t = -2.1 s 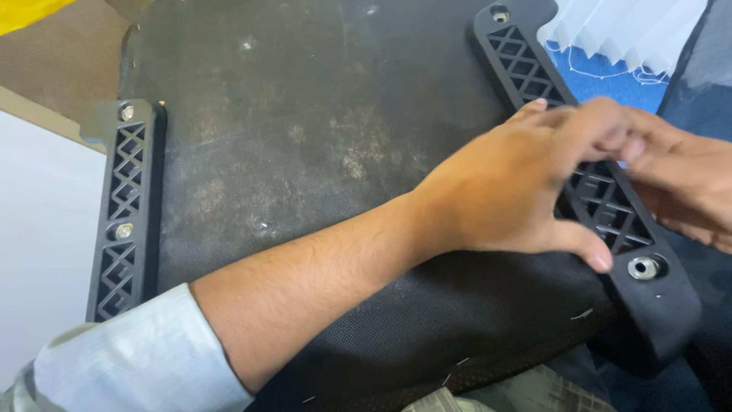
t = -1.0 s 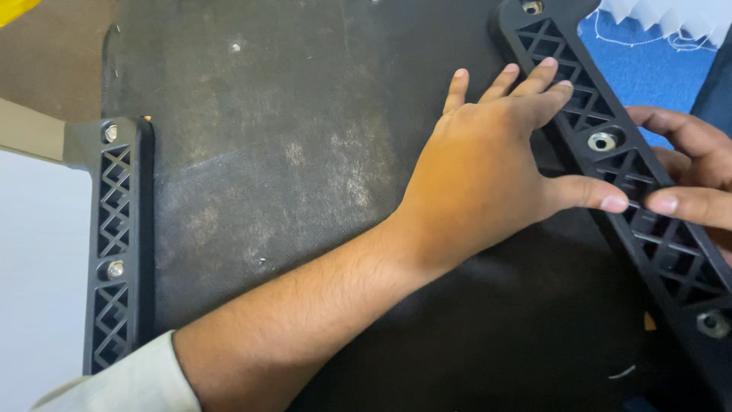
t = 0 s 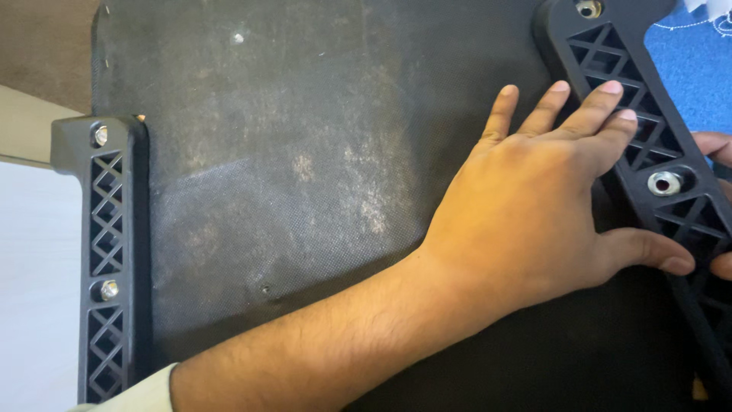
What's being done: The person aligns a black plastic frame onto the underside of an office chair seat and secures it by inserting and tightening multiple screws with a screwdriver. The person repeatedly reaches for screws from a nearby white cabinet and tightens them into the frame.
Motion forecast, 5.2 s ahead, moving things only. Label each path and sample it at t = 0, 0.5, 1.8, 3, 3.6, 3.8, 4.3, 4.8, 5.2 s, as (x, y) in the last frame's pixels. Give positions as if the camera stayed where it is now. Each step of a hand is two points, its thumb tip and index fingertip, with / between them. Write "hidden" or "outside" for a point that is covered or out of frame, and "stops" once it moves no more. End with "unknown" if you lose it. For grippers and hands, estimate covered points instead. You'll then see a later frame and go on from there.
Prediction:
black office chair seat: (341, 192) (341, 192) (371, 192) (358, 162) (359, 168) (361, 169) (378, 187) (367, 193) (367, 193)
black plastic lattice armrest frame: (666, 183) (684, 180) (654, 162) (652, 107) (655, 128) (666, 133) (670, 130) (694, 172) outside
left hand: (672, 276)/(617, 121) (695, 294)/(640, 133) (118, 159)/(194, 196) (131, 135)/(178, 153) (115, 139)/(167, 164) (111, 145)/(164, 168) (471, 211)/(474, 161) (729, 401)/outside outside
right hand: (692, 247)/(675, 161) (730, 236)/(682, 170) (692, 215)/(665, 182) (677, 145)/(660, 123) (683, 171)/(662, 150) (699, 182)/(679, 155) (711, 173)/(683, 142) outside/(698, 198) outside

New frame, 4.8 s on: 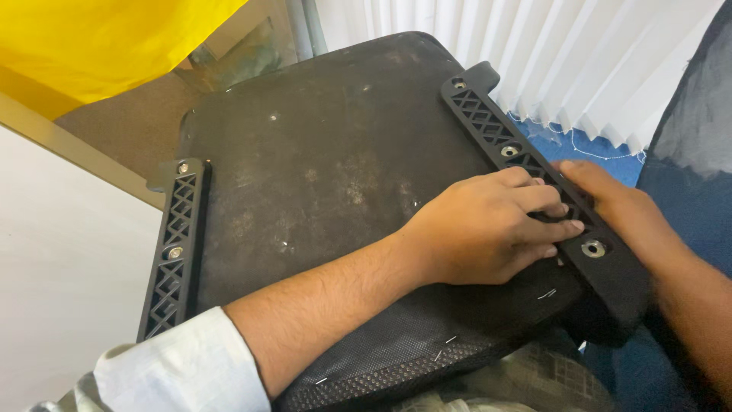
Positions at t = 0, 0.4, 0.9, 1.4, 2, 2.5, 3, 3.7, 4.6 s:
black plastic lattice armrest frame: (510, 151) (528, 151) (518, 148) (505, 149) (512, 147) (513, 153) (520, 156) (513, 143) (511, 139)
left hand: (548, 256)/(578, 235) (548, 249)/(580, 233) (535, 239)/(573, 228) (536, 234)/(567, 222) (544, 241)/(564, 219) (537, 242)/(559, 224) (551, 240)/(560, 236) (547, 224)/(566, 206) (530, 221)/(558, 213)
right hand: (571, 167)/(551, 187) (606, 205)/(574, 199) (539, 144)/(523, 137) (528, 143)/(515, 134) (649, 255)/(625, 270) (643, 297)/(635, 303) (663, 321)/(632, 304) (644, 302)/(625, 290) (625, 315)/(608, 273)

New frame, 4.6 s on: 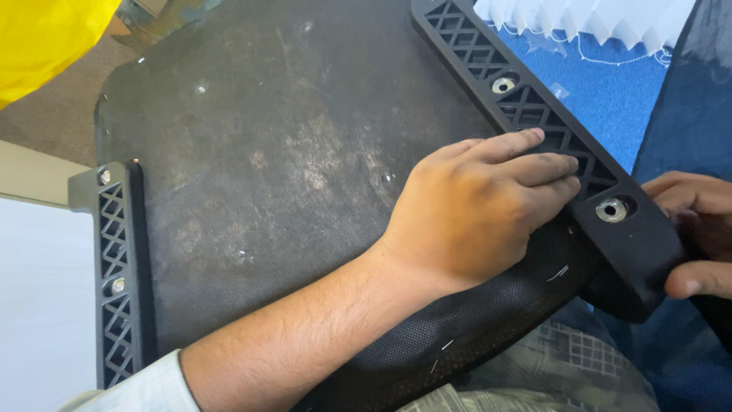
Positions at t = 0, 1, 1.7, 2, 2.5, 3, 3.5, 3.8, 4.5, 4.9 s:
black plastic lattice armrest frame: (503, 85) (498, 90) (506, 97) (513, 101) (510, 105) (503, 102) (498, 95) (493, 94) (500, 99) (499, 97)
left hand: (534, 197)/(570, 183) (566, 218)/(570, 184) (571, 230)/(585, 195) (573, 234)/(586, 206) (583, 251)/(582, 208) (573, 247)/(572, 199) (568, 231)/(569, 190) (566, 226)/(568, 184) (547, 209)/(550, 184) (544, 212)/(549, 186)
right hand: (654, 278)/(631, 229) (542, 64)/(513, 87) (534, 93)/(520, 78) (540, 96)/(526, 80) (550, 93)/(521, 116) (550, 98)/(517, 102) (540, 98)/(518, 64) (541, 101)/(513, 64) (544, 103)/(519, 73) (545, 101)/(520, 74)

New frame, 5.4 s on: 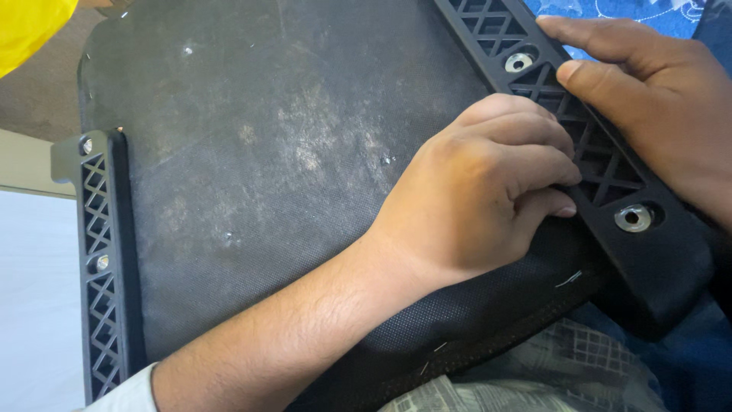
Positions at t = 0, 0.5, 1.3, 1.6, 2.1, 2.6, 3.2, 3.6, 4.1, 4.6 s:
black plastic lattice armrest frame: (519, 63) (519, 69) (515, 77) (520, 80) (518, 61) (523, 46) (535, 22) (533, 8) stops
left hand: (569, 207)/(571, 185) (563, 214)/(569, 191) (561, 222)/(565, 192) (557, 230)/(578, 197) (541, 213)/(565, 180) (446, 210)/(431, 167) (101, 149)/(93, 159) outside outside outside
right hand: (572, 68)/(549, 26) (568, 78)/(544, 37) (531, 81)/(509, 49) (516, 80)/(492, 53) (513, 70)/(494, 48) (526, 63)/(506, 52) (534, 33)/(517, 23) (541, 32)/(510, 15) (537, 27)/(509, 11) (542, 31)/(512, 10)

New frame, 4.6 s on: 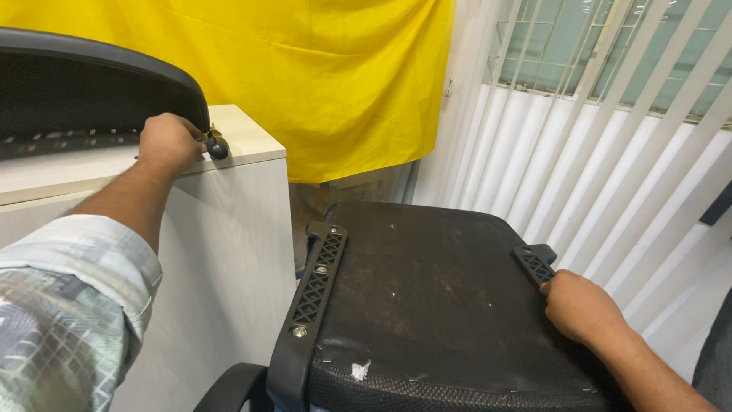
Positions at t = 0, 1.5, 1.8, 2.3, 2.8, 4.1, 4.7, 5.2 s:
black plastic lattice armrest frame: (555, 293) (554, 294) (553, 293) (543, 301) (541, 300) (545, 298) stops
silver screw: hidden (185, 73) (482, 219) (592, 323) (588, 321) (607, 363) (649, 409) outside
left hand: (204, 149)/(200, 135) (180, 70)/(179, 70) (473, 218)/(474, 216) (592, 316)/(591, 315) (584, 315)/(581, 315) (586, 336)/(599, 333) (590, 355)/(593, 340) (588, 360)/(591, 343)
right hand: (558, 305)/(544, 293) (558, 297)/(543, 286) (557, 301)/(549, 278) (571, 298)/(550, 285) (593, 315)/(577, 306) (609, 365)/(605, 366) (658, 411)/(662, 407) outside

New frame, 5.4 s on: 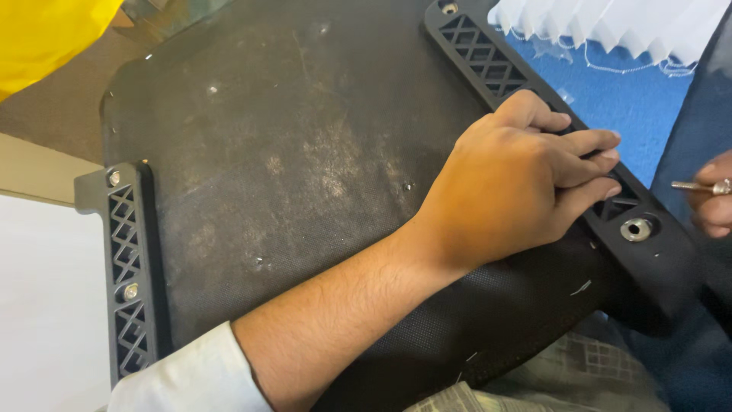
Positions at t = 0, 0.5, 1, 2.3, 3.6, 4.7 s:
silver screw: (700, 187) (688, 215) (679, 234) hidden hidden (652, 154)
left hand: (613, 189)/(614, 157) (609, 183)/(618, 157) (593, 174)/(613, 174) (598, 260)/(632, 161) (611, 258)/(654, 158) (606, 265)/(647, 170)
right hand: (685, 183)/(688, 220) (677, 221)/(674, 255) (666, 231)/(653, 264) (596, 141)/(560, 166) (650, 201)/(649, 206) (670, 137)/(671, 124)

